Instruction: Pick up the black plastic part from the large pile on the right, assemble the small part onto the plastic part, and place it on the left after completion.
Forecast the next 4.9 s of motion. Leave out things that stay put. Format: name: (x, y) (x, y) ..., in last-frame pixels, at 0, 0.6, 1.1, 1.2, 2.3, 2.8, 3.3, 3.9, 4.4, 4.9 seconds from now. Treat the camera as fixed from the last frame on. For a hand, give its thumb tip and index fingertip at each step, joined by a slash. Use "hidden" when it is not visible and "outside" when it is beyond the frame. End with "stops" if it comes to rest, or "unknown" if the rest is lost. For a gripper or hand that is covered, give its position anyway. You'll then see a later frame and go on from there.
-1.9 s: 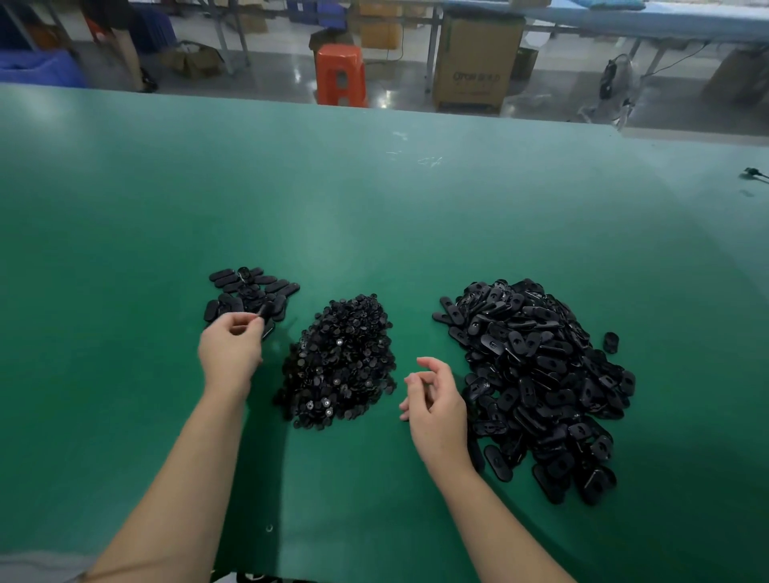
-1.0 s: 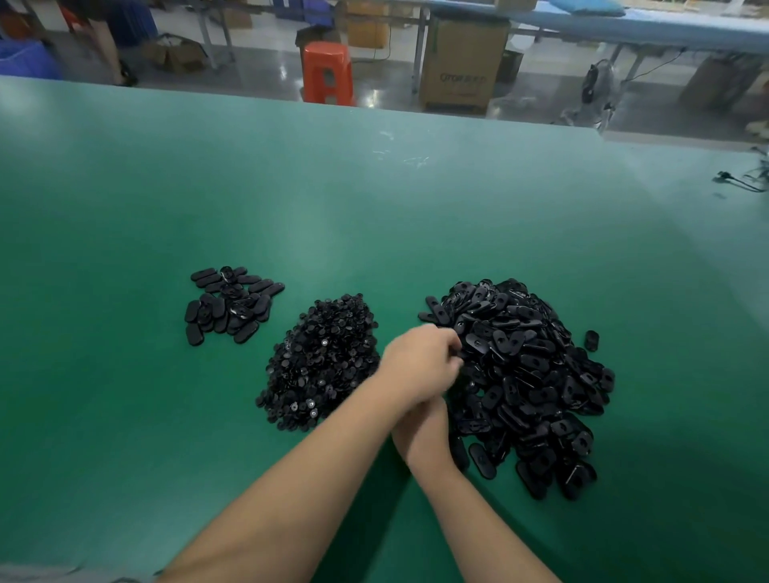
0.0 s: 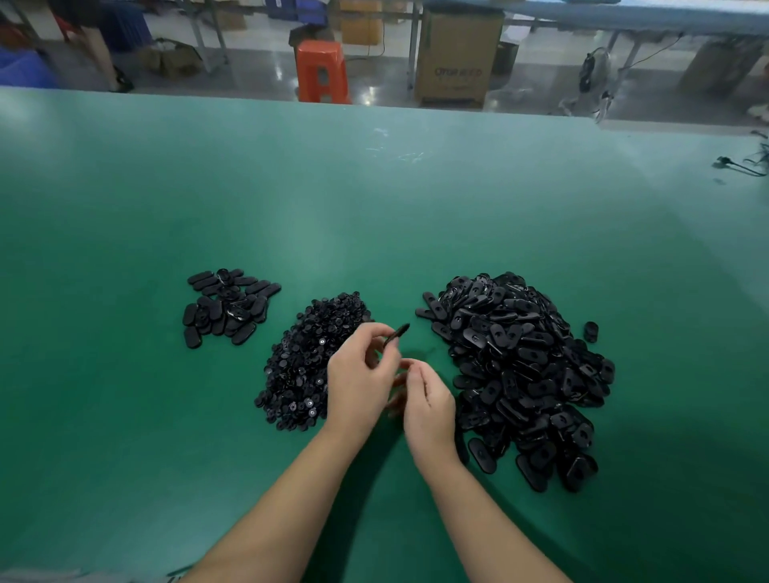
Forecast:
black oval plastic part: (398, 333) (397, 369) (399, 368) (399, 368) (394, 374) (401, 369) stops
left hand: (394, 343)/(397, 340) (386, 386)/(383, 366) (386, 390)/(392, 382) (384, 388)/(391, 381) (321, 370)/(316, 374) (386, 368)/(390, 381) (386, 375)/(391, 376) (385, 371)/(387, 373) stops
right hand: (416, 376)/(400, 369) (416, 376)/(406, 381) (408, 372)/(401, 366) (407, 372)/(400, 362) (401, 373)/(395, 363) (403, 374)/(402, 371) (407, 371)/(403, 369) (402, 374)/(397, 369) stops

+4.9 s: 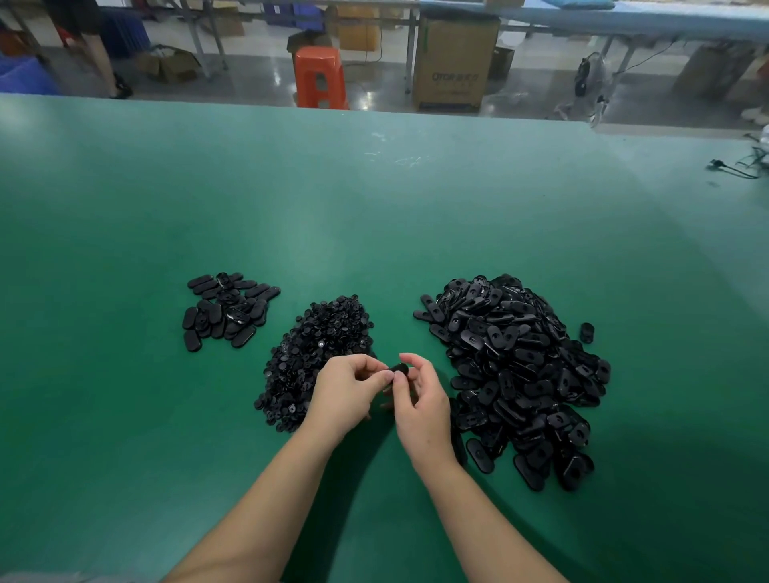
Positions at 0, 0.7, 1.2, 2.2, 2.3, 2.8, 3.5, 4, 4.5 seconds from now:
black oval plastic part: (399, 370) (399, 372) (401, 373) (401, 374) (401, 374) (402, 375) (402, 373) (236, 308) hidden
left hand: (389, 372)/(389, 376) (386, 379)/(387, 379) (390, 381)/(390, 383) (388, 381)/(389, 390) (388, 381)/(388, 391) (379, 378)/(389, 385) (391, 378)/(391, 375) (234, 313)/(231, 312) (234, 341)/(233, 326)
right hand: (397, 375)/(396, 359) (397, 376)/(394, 363) (400, 380)/(397, 365) (399, 380)/(395, 365) (398, 381)/(394, 365) (396, 379)/(397, 368) (401, 375)/(398, 365) (385, 380)/(384, 374) (380, 380)/(379, 379)

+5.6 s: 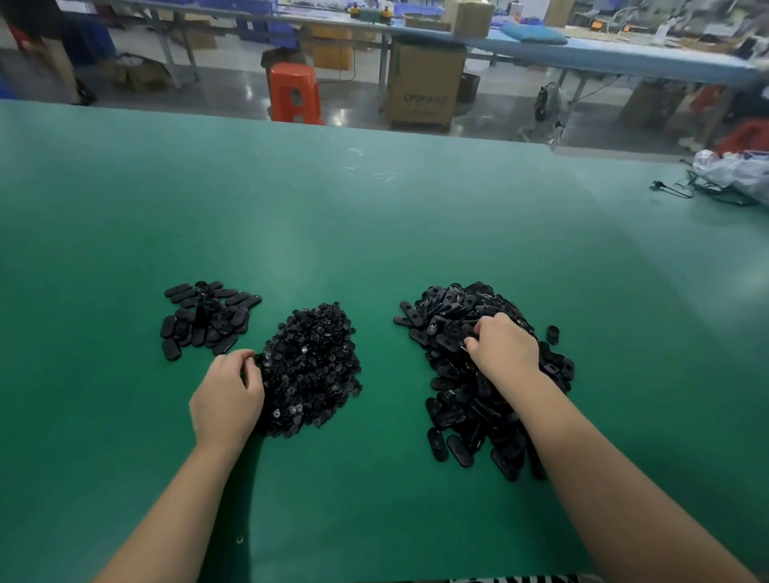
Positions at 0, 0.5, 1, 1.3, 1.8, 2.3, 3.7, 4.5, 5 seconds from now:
black oval plastic part: hidden (467, 334) (431, 315) (383, 363) (376, 368) (377, 368) (376, 363) (382, 360) (380, 352)
small black round insert: hidden hidden hidden hidden hidden hidden (359, 357) (375, 363) (374, 341)
left hand: (246, 363)/(249, 356) (245, 364)/(251, 356) (250, 361)/(253, 357) (252, 361)/(254, 357) (279, 367)/(277, 362) (314, 354)/(309, 358) (355, 360)/(357, 366) (371, 362)/(370, 373) (370, 341)/(374, 347)
right hand: (469, 334)/(482, 331) (467, 331)/(480, 330) (432, 324)/(434, 304) (384, 362)/(386, 355) (379, 365)/(374, 354) (376, 364)/(375, 352) (386, 363)/(378, 351) (389, 362)/(384, 356) (383, 362)/(389, 370)

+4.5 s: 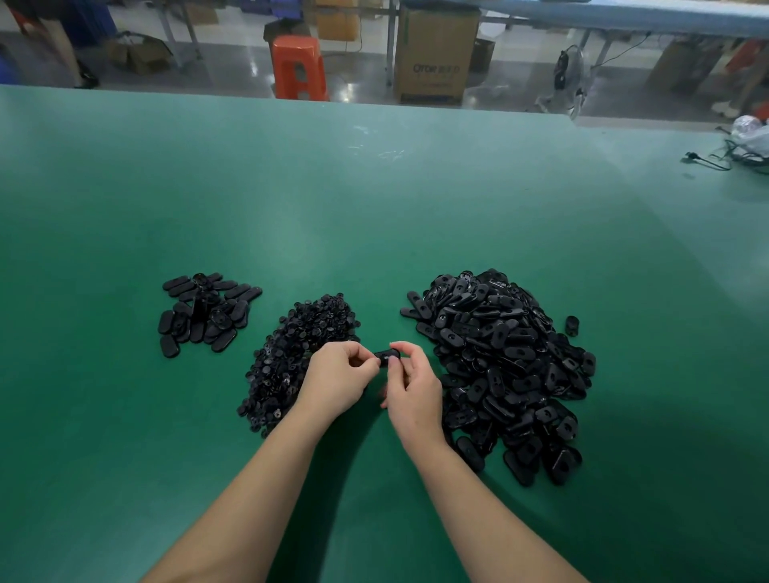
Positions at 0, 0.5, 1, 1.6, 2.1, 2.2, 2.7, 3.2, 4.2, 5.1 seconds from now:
small black round insert: (380, 359) (379, 337) (392, 344) hidden hidden hidden hidden hidden hidden hidden
left hand: (375, 359)/(374, 371) (373, 337)/(378, 344) (384, 347)/(389, 352) (377, 358)/(377, 371) (376, 359)/(379, 371) (377, 357)/(379, 370) (378, 355)/(378, 370) (384, 357)/(384, 364) (382, 360)/(386, 366) (374, 362)/(387, 365)
right hand: (395, 359)/(389, 352) (388, 359)/(394, 368) (384, 359)/(389, 382) (397, 358)/(383, 373) (395, 358)/(382, 364) (395, 358)/(383, 361) (390, 362)/(381, 364) (393, 361)/(390, 354) stops

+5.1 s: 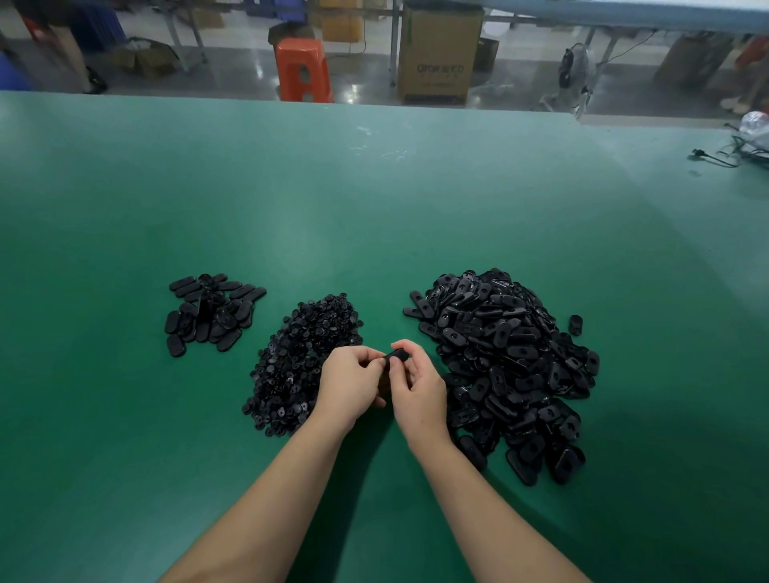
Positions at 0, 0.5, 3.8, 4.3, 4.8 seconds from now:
black oval plastic part: (396, 356) (387, 344) hidden hidden hidden
black oval plastic part: hidden hidden (427, 324) (388, 357) (389, 355)
left hand: (376, 361)/(389, 364) (374, 346)/(379, 351) (426, 330)/(422, 327) (375, 364)/(382, 365) (325, 350)/(312, 339)
right hand: (393, 361)/(389, 349) (398, 357)/(397, 337) (376, 382)/(375, 377) (390, 357)/(386, 361) (385, 362)/(389, 346)

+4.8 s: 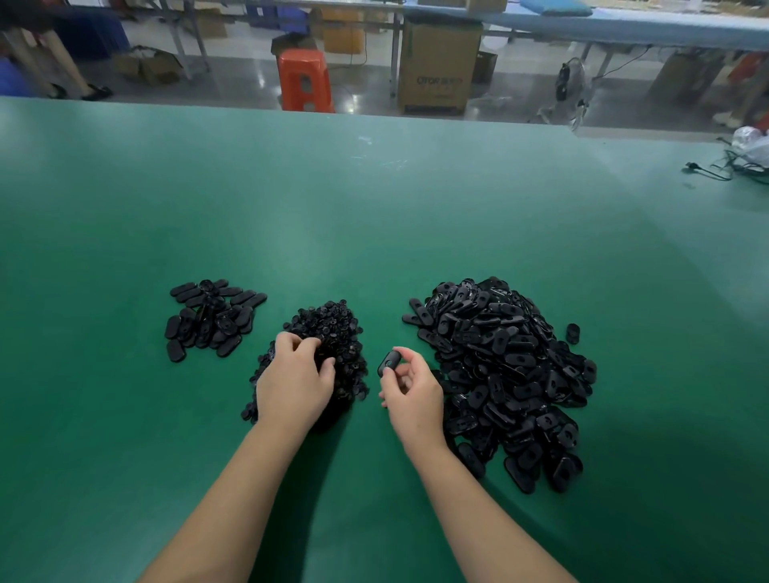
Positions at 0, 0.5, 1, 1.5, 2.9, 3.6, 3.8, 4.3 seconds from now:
small black round insert: hidden hidden hidden hidden (368, 352) (384, 364) (383, 364) hidden
left hand: (326, 356)/(313, 345) (320, 356)/(319, 359) (333, 354)/(322, 358) (321, 351)/(321, 360) (361, 356)/(364, 355) (380, 365)/(380, 366) (377, 364)/(378, 364) (370, 365)/(371, 368)

